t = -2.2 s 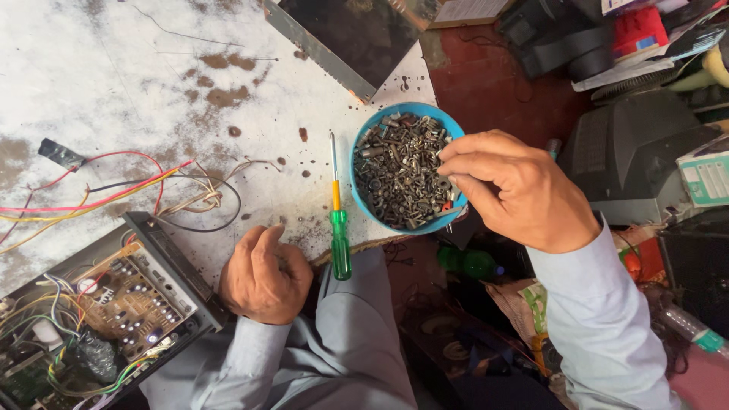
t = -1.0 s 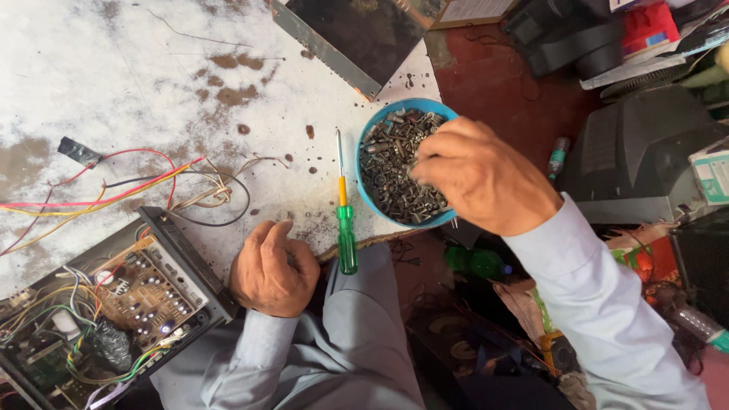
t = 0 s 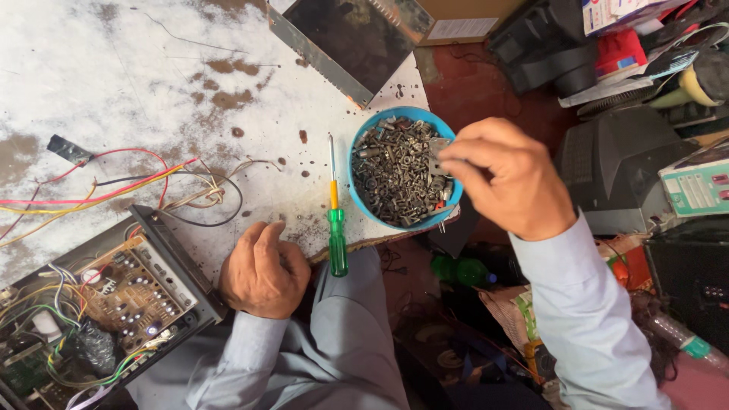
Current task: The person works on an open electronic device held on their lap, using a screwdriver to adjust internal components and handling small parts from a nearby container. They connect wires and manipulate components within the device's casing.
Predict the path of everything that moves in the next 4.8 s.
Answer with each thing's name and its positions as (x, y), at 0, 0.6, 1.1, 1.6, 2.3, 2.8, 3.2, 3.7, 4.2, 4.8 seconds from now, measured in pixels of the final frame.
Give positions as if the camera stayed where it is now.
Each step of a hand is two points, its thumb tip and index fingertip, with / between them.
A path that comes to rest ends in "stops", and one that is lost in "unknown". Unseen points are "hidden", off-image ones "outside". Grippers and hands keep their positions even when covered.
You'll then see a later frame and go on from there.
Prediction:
small metal screw: hidden hidden hidden hidden hidden hidden hidden (342, 262) (358, 267) (355, 277)
left hand: (276, 237)/(276, 220) (277, 238)/(276, 222) (275, 239)/(277, 221) (278, 238)/(277, 221) (277, 236)/(268, 214) (289, 229)/(284, 210) (286, 229)/(283, 209) (327, 254)/(330, 246) (343, 279)/(349, 267) (343, 288)/(348, 277)
right hand: (446, 161)/(443, 148) (446, 200)/(443, 192) (448, 201)/(447, 187) (411, 175)/(409, 171) (535, 195)/(534, 192) (449, 296)/(441, 274) (354, 280)/(355, 270) (350, 266)/(355, 255) (368, 280)/(370, 268) (365, 291)/(367, 278)

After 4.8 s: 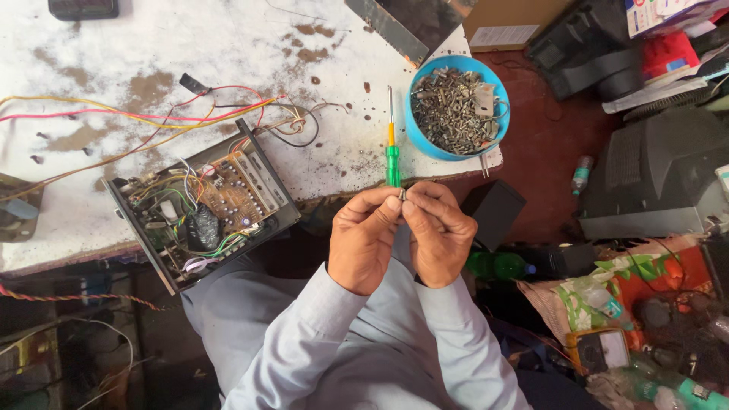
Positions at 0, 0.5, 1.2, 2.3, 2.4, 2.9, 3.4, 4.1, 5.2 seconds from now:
small metal screw: (402, 195) (350, 185) hidden hidden hidden hidden hidden hidden hidden
left hand: (391, 203)/(396, 193) (363, 181)/(360, 178) (344, 160)/(341, 152) (392, 192)/(394, 187) (394, 195)/(395, 189) (399, 201)/(400, 194) (393, 200)/(397, 191) (396, 200)/(399, 195) (375, 177)/(373, 176)
right hand: (409, 209)/(412, 196) (417, 195)/(421, 186) (471, 122)/(467, 112) (402, 194)/(410, 182) (403, 197)/(411, 185) (408, 200)/(415, 191) (405, 197)/(412, 188) (407, 200)/(416, 189) (455, 144)/(458, 143)

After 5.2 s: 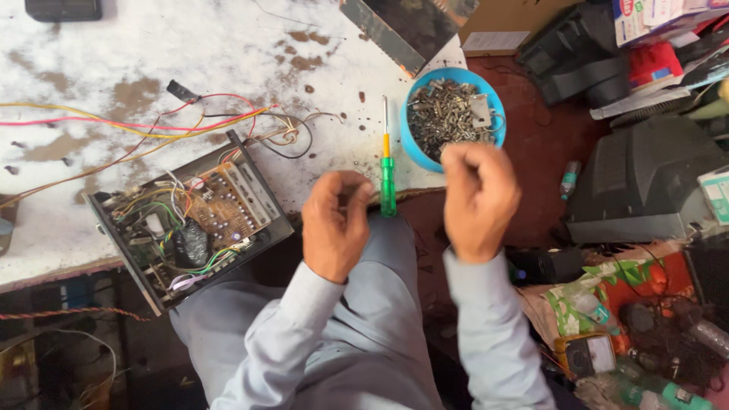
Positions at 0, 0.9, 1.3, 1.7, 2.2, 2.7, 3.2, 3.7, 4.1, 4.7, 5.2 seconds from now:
open black electronic device with circuit board: (190, 222) (190, 222) (191, 225) (193, 227) (168, 238) (177, 231) (181, 230) (185, 229) (200, 211) (188, 212) (187, 213)
left hand: (368, 190)/(366, 188) (310, 269)/(310, 257) (264, 254)/(270, 244) (261, 257)/(270, 252) (212, 288)/(196, 275) (207, 279)/(193, 276) (203, 277)/(188, 271) (197, 270)/(184, 270) (212, 259)/(199, 255) (215, 263)/(203, 251) (222, 261)/(199, 246)
right hand: (450, 157)/(453, 157) (371, 267)/(369, 262) (319, 285)/(311, 273) (313, 277)/(305, 273) (283, 280)/(281, 277) (273, 270)/(274, 256) (273, 267)/(274, 252) (251, 255)/(256, 239) (265, 243)/(273, 240) (337, 242)/(336, 245) (462, 228)/(457, 229)

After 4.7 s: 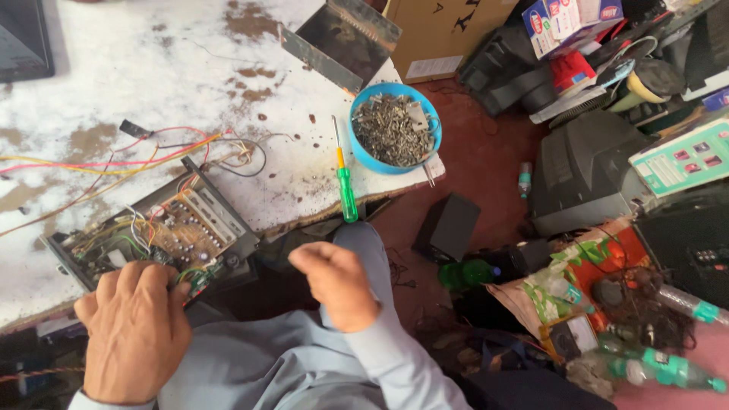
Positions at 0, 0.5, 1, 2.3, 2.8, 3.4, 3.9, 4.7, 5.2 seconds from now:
left hand: (185, 288)/(172, 278) (191, 285)/(167, 272) (330, 286)/(317, 278) (362, 247)/(361, 234) stops
right hand: (301, 254)/(300, 257) (412, 226)/(408, 228) (447, 205)/(439, 207) (368, 245)/(368, 255) (368, 241)/(364, 248) (369, 248)/(368, 259) (367, 249)/(362, 255) stops

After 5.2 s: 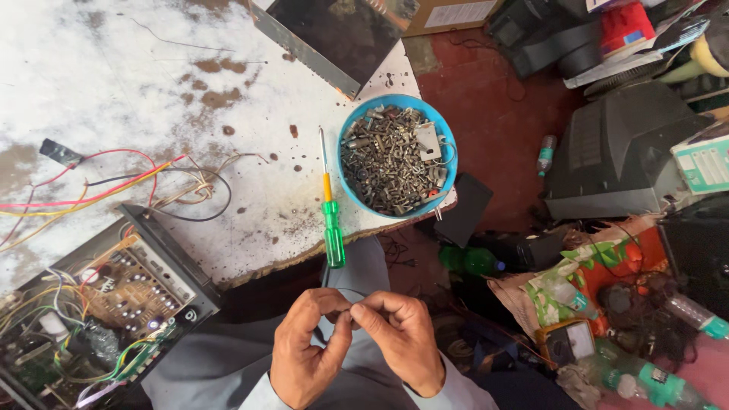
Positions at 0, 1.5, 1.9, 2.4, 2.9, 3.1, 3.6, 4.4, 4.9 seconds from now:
left hand: (349, 317)/(344, 307) (355, 325)/(353, 314) (354, 332)/(351, 321) (329, 333)/(325, 325) (323, 338)/(319, 330) (332, 336)/(328, 329) (373, 172)/(377, 171) (303, 355)/(305, 346) (140, 382)/(107, 364)
right hand: (357, 310)/(351, 319) (369, 315)/(363, 319) (368, 319)/(365, 331) (406, 191)/(406, 181) (391, 181)/(394, 175) (399, 175)/(400, 167) (488, 219)/(484, 205) (329, 332)/(328, 320) (186, 333)/(190, 324)

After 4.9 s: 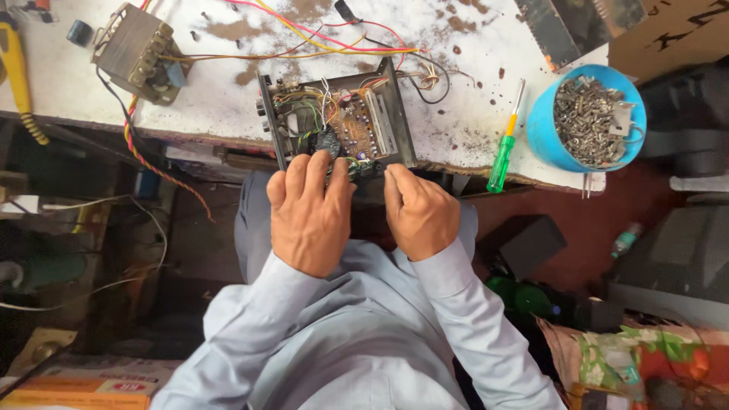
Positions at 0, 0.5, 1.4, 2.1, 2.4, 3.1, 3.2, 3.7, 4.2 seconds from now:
left hand: (347, 189)/(344, 159) (336, 178)/(344, 161) (345, 172)/(342, 156) (344, 174)/(341, 158) (343, 174)/(341, 158) (344, 175)/(341, 158) (344, 175)/(340, 157) (342, 176)/(338, 156) (334, 177)/(333, 165)
right hand: (388, 174)/(392, 169) (389, 168)/(393, 166) (381, 167)/(386, 171) (389, 179)/(391, 166) (390, 181)/(392, 170) (393, 185)/(394, 173) (402, 196)/(399, 186) (402, 207)/(396, 197) (381, 190)/(379, 181)

